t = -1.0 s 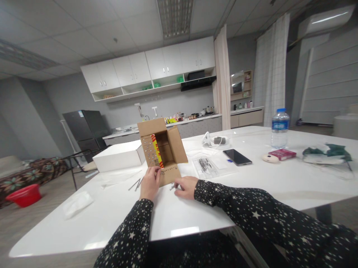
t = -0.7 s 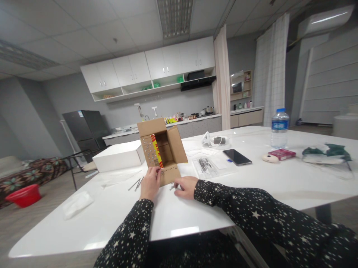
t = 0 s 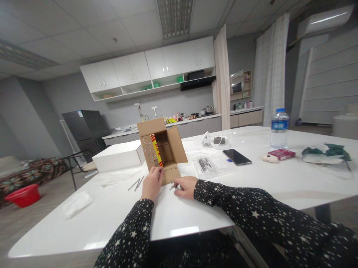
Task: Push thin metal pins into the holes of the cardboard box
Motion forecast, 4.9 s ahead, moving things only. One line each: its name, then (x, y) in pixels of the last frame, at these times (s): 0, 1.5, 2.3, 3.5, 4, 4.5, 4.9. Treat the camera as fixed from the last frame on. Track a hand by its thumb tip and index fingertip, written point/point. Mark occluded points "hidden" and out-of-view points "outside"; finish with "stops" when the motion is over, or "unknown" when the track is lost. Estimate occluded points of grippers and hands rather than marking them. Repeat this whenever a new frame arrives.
left hand: (163, 171)/(163, 169) (162, 172)/(162, 170) (162, 172)/(162, 171) (162, 174)/(164, 172) (163, 175)/(165, 174) (171, 182)/(171, 184) (170, 186)/(171, 186)

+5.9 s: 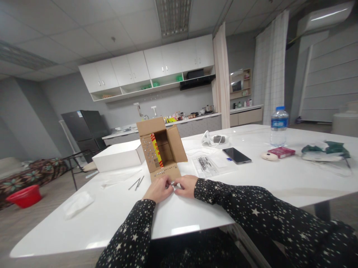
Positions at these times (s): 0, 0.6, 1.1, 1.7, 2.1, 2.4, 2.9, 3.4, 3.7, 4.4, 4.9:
thin metal pin: hidden hidden (171, 183) (168, 176) (164, 171) (162, 170) (160, 170) (161, 170) (161, 170) (163, 169) hidden
left hand: (170, 186)/(171, 185) (171, 187)/(171, 186) (170, 185)/(170, 185) (168, 178)/(166, 178) (164, 174)/(163, 173) (162, 173)/(161, 171) (161, 173)/(160, 170) (161, 172)/(161, 170) (161, 172)/(162, 170) stops

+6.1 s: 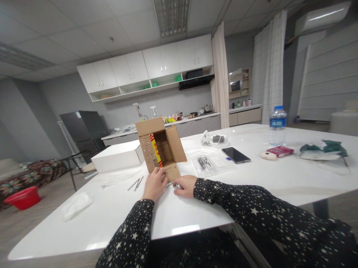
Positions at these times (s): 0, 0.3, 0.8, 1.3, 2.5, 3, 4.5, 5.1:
left hand: (165, 177)/(167, 175) (169, 183)/(169, 182) (168, 186)/(168, 186) (168, 185)/(167, 186) (168, 185)/(169, 182) (169, 185)/(170, 186) stops

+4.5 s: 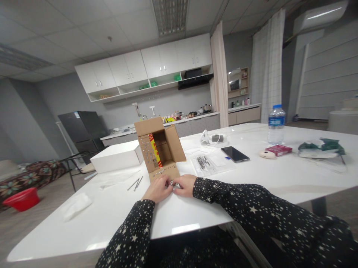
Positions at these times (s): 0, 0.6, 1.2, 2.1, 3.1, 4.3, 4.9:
thin metal pin: hidden hidden hidden (170, 183) (162, 171) stops
left hand: (170, 186)/(170, 186) (170, 187)/(170, 187) (170, 186)/(169, 187) (170, 186)/(171, 187) (163, 174)/(163, 172) (161, 170)/(159, 170) (162, 172)/(163, 169)

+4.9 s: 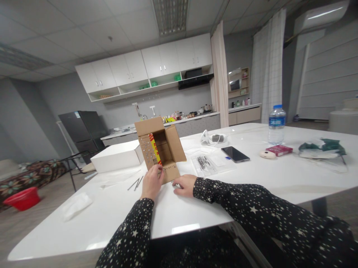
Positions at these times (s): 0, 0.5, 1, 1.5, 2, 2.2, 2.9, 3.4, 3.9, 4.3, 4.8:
thin metal pin: hidden hidden hidden hidden hidden hidden hidden (170, 182) (170, 180) (167, 175) (162, 169)
left hand: (163, 171)/(163, 169) (164, 174)/(166, 170) (166, 176)/(167, 172) (171, 181)/(171, 181) (172, 182)/(172, 183) (172, 183)/(172, 183) (171, 184)/(171, 185) (171, 184)/(170, 184) (169, 181)/(168, 182) (168, 178)/(168, 176) (163, 172)/(162, 170)

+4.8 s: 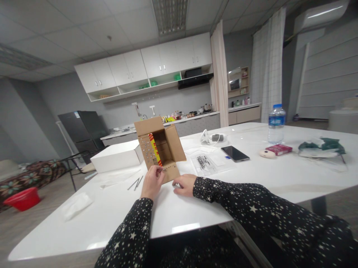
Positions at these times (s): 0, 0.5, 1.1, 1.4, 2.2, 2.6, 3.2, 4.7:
left hand: (163, 172)/(162, 170) (162, 171)/(162, 169) (164, 170)/(165, 167) (165, 170)/(166, 167) (166, 171)/(167, 169) (167, 173)/(168, 171) (171, 176)/(172, 175) (176, 182)/(177, 183)
right hand: (175, 191)/(173, 187) (175, 192)/(174, 186) (175, 192)/(174, 187) (175, 192)/(173, 186) (175, 191)/(173, 186) (175, 191)/(173, 186) (175, 191)/(174, 186) (182, 184)/(179, 181)

